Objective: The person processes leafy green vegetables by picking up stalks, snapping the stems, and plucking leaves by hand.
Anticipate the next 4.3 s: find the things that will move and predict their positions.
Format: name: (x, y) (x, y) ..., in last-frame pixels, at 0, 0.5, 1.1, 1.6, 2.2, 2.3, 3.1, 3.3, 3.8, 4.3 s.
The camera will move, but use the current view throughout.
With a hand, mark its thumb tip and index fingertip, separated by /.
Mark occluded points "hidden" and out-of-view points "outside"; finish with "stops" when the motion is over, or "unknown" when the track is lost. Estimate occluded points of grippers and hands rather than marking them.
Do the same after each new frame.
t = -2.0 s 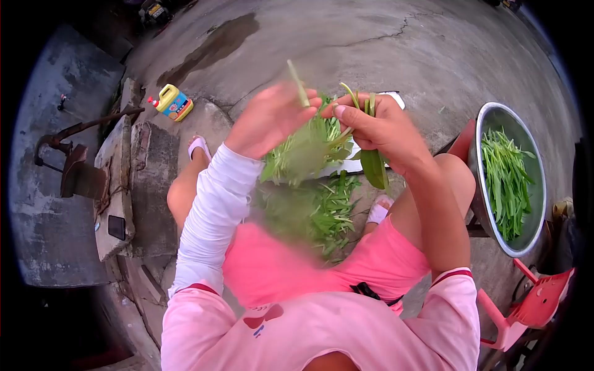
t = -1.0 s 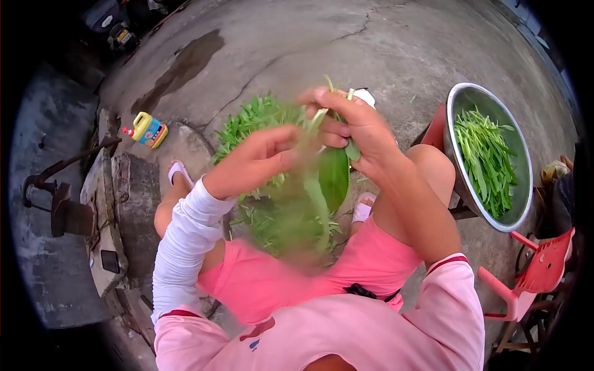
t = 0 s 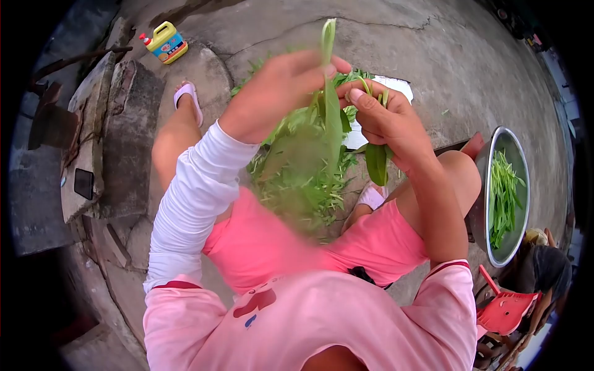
small bunch of green leaves: (376, 144) (384, 140) (422, 124) (437, 101) (437, 110) (428, 111) (400, 131) (409, 124) (416, 122) (407, 129)
leafy water spinach stalk: (330, 102) (362, 130) (407, 118) (410, 107) (412, 112) (400, 112) (384, 102) (391, 110) (402, 107) (390, 108)
left hand: (337, 68)/(347, 70) (369, 102)/(378, 111) (364, 108)/(366, 119) (317, 63)/(321, 66) (346, 107)/(349, 91) (364, 134)/(367, 118) (361, 103)/(363, 103) (355, 95)/(369, 110) (347, 106)/(355, 100) (324, 81)/(323, 75)
right hand: (354, 89)/(339, 96) (371, 73)/(354, 79) (438, 59)/(426, 62) (459, 63)/(444, 57) (449, 61)/(432, 67) (440, 60)/(418, 64) (388, 68)/(383, 74) (393, 70)/(385, 70) (412, 70)/(393, 62) (414, 63)/(402, 62)

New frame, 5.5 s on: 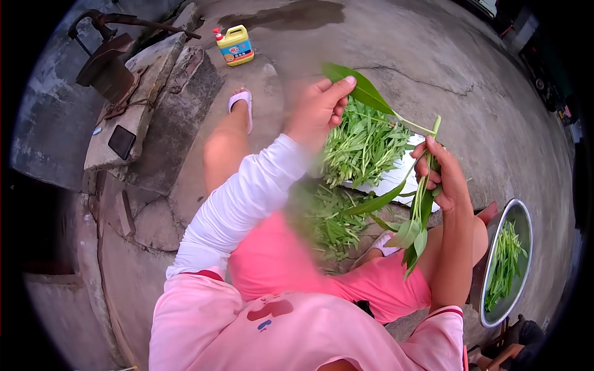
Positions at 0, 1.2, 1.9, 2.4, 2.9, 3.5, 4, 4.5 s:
small bunch of green leaves: (428, 193) (429, 179) (410, 197) (427, 185) (415, 198) hidden hidden (418, 199)
leafy water spinach stalk: (420, 185) (412, 172) (391, 174) (418, 176) (421, 178) (430, 173) (418, 178) (404, 171)
left hand: (351, 80)/(345, 90) (409, 175)/(419, 165) (399, 127)/(400, 129) (399, 162)/(403, 171) (399, 162)/(404, 178) (379, 155)/(385, 138) (401, 192)/(418, 180) (399, 137)/(400, 140)
right hand: (431, 137)/(417, 155) (427, 135)/(411, 140) (403, 155)/(396, 141) (425, 139)/(411, 136) (421, 142)/(408, 136) (445, 135)/(431, 137) (426, 138)/(422, 142) (412, 151)/(402, 144)

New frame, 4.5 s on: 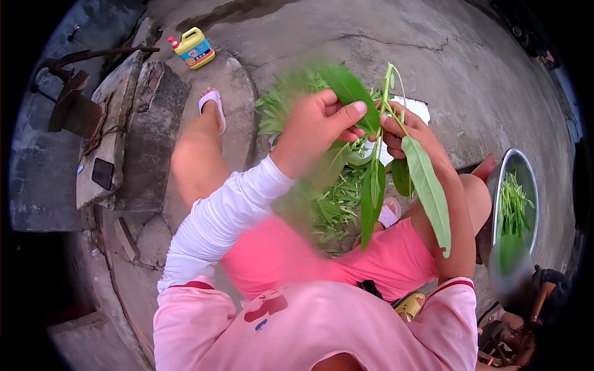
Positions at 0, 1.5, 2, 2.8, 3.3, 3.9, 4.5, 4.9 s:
small bunch of green leaves: (401, 167) (401, 149) (397, 157) (413, 146) (427, 141) (417, 139) (406, 149) (392, 170)
leafy water spinach stalk: (378, 139) (394, 118) (388, 132) (406, 114) (428, 105) (408, 123) (394, 135) (394, 137)
left hand: (360, 103)/(364, 106) (383, 143)/(366, 131) (374, 132)/(367, 137) (377, 148)/(381, 163) (342, 117)/(347, 125) (392, 162)/(407, 155) (384, 153)/(383, 148) (380, 148)/(384, 150)
right hand: (383, 115)/(372, 110) (406, 96)/(398, 83) (396, 102)/(383, 95) (427, 90)/(417, 81) (448, 93)/(445, 92) (414, 94)/(398, 83) (399, 101)/(381, 93) (397, 105)/(377, 100)

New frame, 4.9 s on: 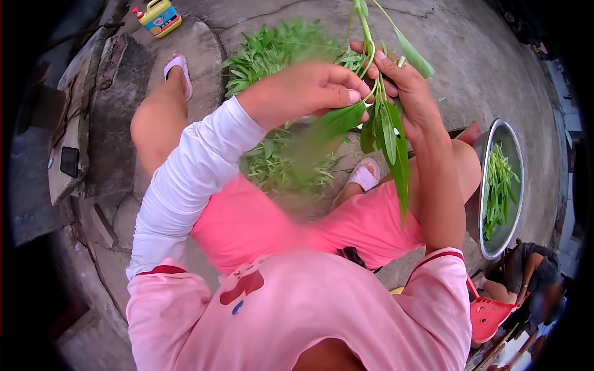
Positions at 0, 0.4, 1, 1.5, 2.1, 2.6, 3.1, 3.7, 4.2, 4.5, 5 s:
small bunch of green leaves: (373, 125) (374, 133) (359, 135) (367, 129) (379, 113) (367, 108) (401, 87) (383, 86) (385, 105) (374, 114) (374, 117)
leafy water spinach stalk: (377, 88) (380, 90) (360, 98) (354, 93) (372, 72) (365, 63) (408, 40) (381, 45) (380, 52) (376, 59) (362, 66)
left hand: (360, 97)/(365, 101) (360, 95)/(361, 80) (354, 101)/(365, 90) (355, 75)/(362, 70) (323, 37)/(318, 39) (305, 9)/(300, 8) (277, 104)/(279, 91) (342, 65)/(338, 70) (281, 21)/(278, 19) (346, 88)/(355, 74) (319, 68)/(332, 61)
right hand: (380, 54)/(356, 49) (379, 59)/(352, 56) (352, 70)/(338, 75) (353, 64)/(346, 68) (377, 53)/(369, 43) (373, 40)/(367, 34) (417, 40)/(418, 18) (382, 53)/(387, 29) (399, 42)/(386, 33) (383, 46)/(368, 44) (385, 48)/(368, 45)

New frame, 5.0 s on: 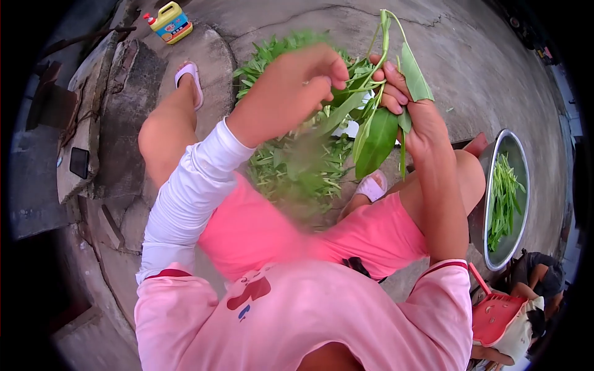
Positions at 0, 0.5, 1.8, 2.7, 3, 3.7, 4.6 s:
small bunch of green leaves: (381, 132) (394, 131) (396, 123) (376, 144) (386, 135) (380, 129) (385, 118)
leafy water spinach stalk: (369, 82) (379, 82) (390, 72) (360, 77) (369, 76) (367, 70) (384, 63)
left hand: (327, 84)/(340, 77) (333, 90)/(334, 91) (357, 120)/(379, 112) (347, 66)/(337, 75) (300, 50)/(285, 51) (348, 82)/(349, 87) (349, 97)/(343, 103)
right hand: (392, 63)/(376, 60) (405, 60)/(387, 57) (415, 54)/(391, 50) (374, 82)/(357, 73) (397, 78)/(376, 58) (384, 74)/(379, 66) (403, 65)/(396, 45)

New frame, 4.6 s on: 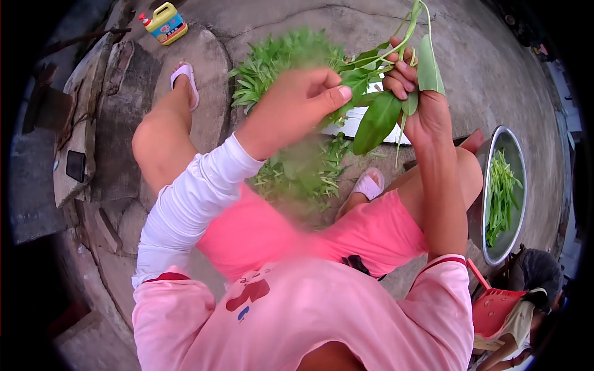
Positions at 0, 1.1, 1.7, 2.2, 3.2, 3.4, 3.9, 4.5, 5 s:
small bunch of green leaves: (383, 116) (381, 118) (389, 123) (379, 129) (382, 134) (392, 126) (397, 130) (403, 127) (391, 90)
leafy water spinach stalk: (382, 61) (387, 55) (384, 70) (365, 79) (360, 67) (385, 68) (386, 70) (395, 68) (360, 68)
left hand: (348, 96)/(341, 101) (353, 83)/(347, 72) (353, 91)/(352, 81) (350, 92)/(347, 94) (330, 66)/(326, 70) (338, 80)/(334, 70) (347, 81)/(341, 70) (319, 43)/(316, 35) (296, 23)/(322, 23)
right hand: (401, 63)/(394, 43) (392, 58)/(388, 44) (395, 60)/(390, 52) (381, 67)/(376, 55) (386, 64)/(368, 58) (404, 61)/(391, 54) (417, 61)/(401, 61) (405, 62)/(390, 57) (366, 81)/(374, 72)

